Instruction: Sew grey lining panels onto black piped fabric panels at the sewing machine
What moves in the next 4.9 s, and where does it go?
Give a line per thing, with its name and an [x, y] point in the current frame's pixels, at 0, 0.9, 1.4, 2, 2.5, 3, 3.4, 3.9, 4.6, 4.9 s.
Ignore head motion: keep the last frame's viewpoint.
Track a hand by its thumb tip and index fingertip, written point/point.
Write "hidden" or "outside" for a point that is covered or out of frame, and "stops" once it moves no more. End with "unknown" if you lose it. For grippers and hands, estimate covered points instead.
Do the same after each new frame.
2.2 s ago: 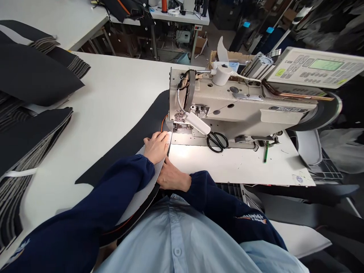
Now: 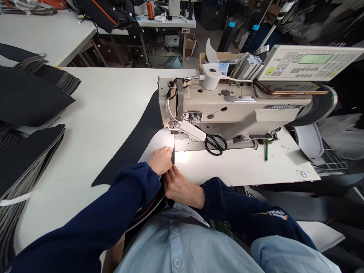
black fabric panel with orange piping: [136, 143] [136, 131] [136, 125] [134, 120] [132, 117] [130, 117] [126, 118] [123, 119] [118, 119] [117, 118]
grey lining panel: [152, 161] [154, 145] [154, 136] [153, 130] [152, 124] [151, 122] [149, 120] [148, 118] stops
left hand: [165, 158]/[170, 155] [164, 157]/[169, 153] [164, 153]/[169, 149] [165, 151]/[168, 149] [168, 147]/[169, 149] [162, 149]/[167, 149] [170, 146]/[170, 148] [160, 155]/[164, 155] [164, 152]/[168, 148] [165, 152]/[168, 148]
right hand: [166, 184]/[163, 176] [163, 179]/[162, 174] [163, 175]/[161, 171] [159, 171]/[160, 173] [156, 171]/[159, 169] [163, 160]/[160, 157] [166, 160]/[165, 160] [166, 157]/[164, 152] [174, 157]/[171, 154] [173, 155]/[171, 153]

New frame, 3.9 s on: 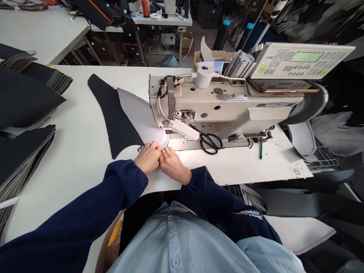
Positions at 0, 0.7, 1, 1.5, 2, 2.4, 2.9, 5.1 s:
black fabric panel with orange piping: [115, 119] [110, 120] [107, 119] [102, 120] [97, 116] [93, 117] [94, 120] hidden
grey lining panel: [142, 118] [139, 118] [137, 118] [134, 118] [131, 112] [130, 112] [132, 114] hidden
left hand: [155, 156]/[159, 155] [159, 152]/[163, 147] [160, 152]/[164, 148] [160, 153]/[165, 144] [163, 142]/[166, 134] [163, 140]/[165, 137] [165, 141]/[168, 141] outside
right hand: [161, 157]/[160, 152] [169, 157]/[166, 154] [168, 155]/[166, 153] [168, 153]/[164, 149] [174, 162]/[170, 158] [176, 162]/[171, 158] [177, 161]/[172, 157] unknown

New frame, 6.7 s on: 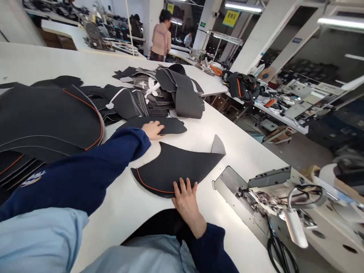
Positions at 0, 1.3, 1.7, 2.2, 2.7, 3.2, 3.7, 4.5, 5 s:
black fabric panel with orange piping: [173, 167] [202, 169] [212, 174] [214, 176] [221, 178] [227, 179] [227, 178] [233, 177] [236, 175]
grey lining panel: [156, 125] [172, 201] [177, 200] [176, 204] [180, 206] [188, 210] [188, 209] [213, 192] [218, 186]
left hand: [164, 137]/[165, 130] [213, 195]/[220, 186] [215, 199]/[223, 191] [218, 200]/[225, 194] [225, 203]/[230, 195] [235, 204]/[239, 197] [226, 209]/[235, 201] [229, 208]/[232, 208] [231, 205]/[231, 206]
right hand: [177, 197]/[176, 183] [187, 221]/[182, 213] [184, 213]/[181, 206] [187, 217]/[183, 210] [196, 219]/[192, 215] [206, 222]/[203, 218] [208, 224]/[204, 215] [214, 230]/[214, 222] [212, 225]/[213, 216]

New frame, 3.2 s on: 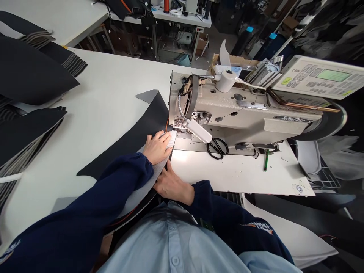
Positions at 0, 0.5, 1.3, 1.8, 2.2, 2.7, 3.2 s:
black fabric panel with orange piping: [135, 140] [135, 140] [139, 133] [140, 128] [139, 123] [140, 118] [138, 112]
grey lining panel: [142, 188] [141, 188] [154, 153] [155, 143] [155, 138] [157, 131] [156, 125]
left hand: [171, 147]/[173, 137] [166, 158]/[172, 143] [167, 156]/[171, 151] [168, 152]/[171, 149] [167, 153]/[170, 152] [163, 153]/[168, 150] [167, 148]/[169, 148]
right hand: [156, 185]/[154, 183] [155, 187]/[151, 182] [164, 184]/[163, 177] [161, 182]/[160, 173] [160, 178]/[158, 172] [157, 175]/[158, 174] [157, 171]/[157, 169]

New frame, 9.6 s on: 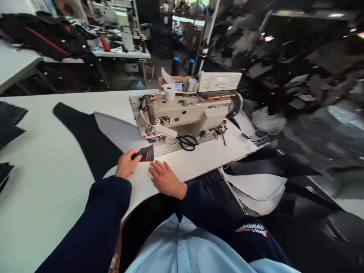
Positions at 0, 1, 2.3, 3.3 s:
black fabric panel with orange piping: [91, 140] [99, 137] [94, 135] [84, 133]
grey lining panel: [122, 134] [125, 136] [119, 130] [115, 126]
right hand: [151, 180]/[148, 170] [136, 187]/[142, 168] [157, 165]/[153, 163] [163, 169]/[158, 166]

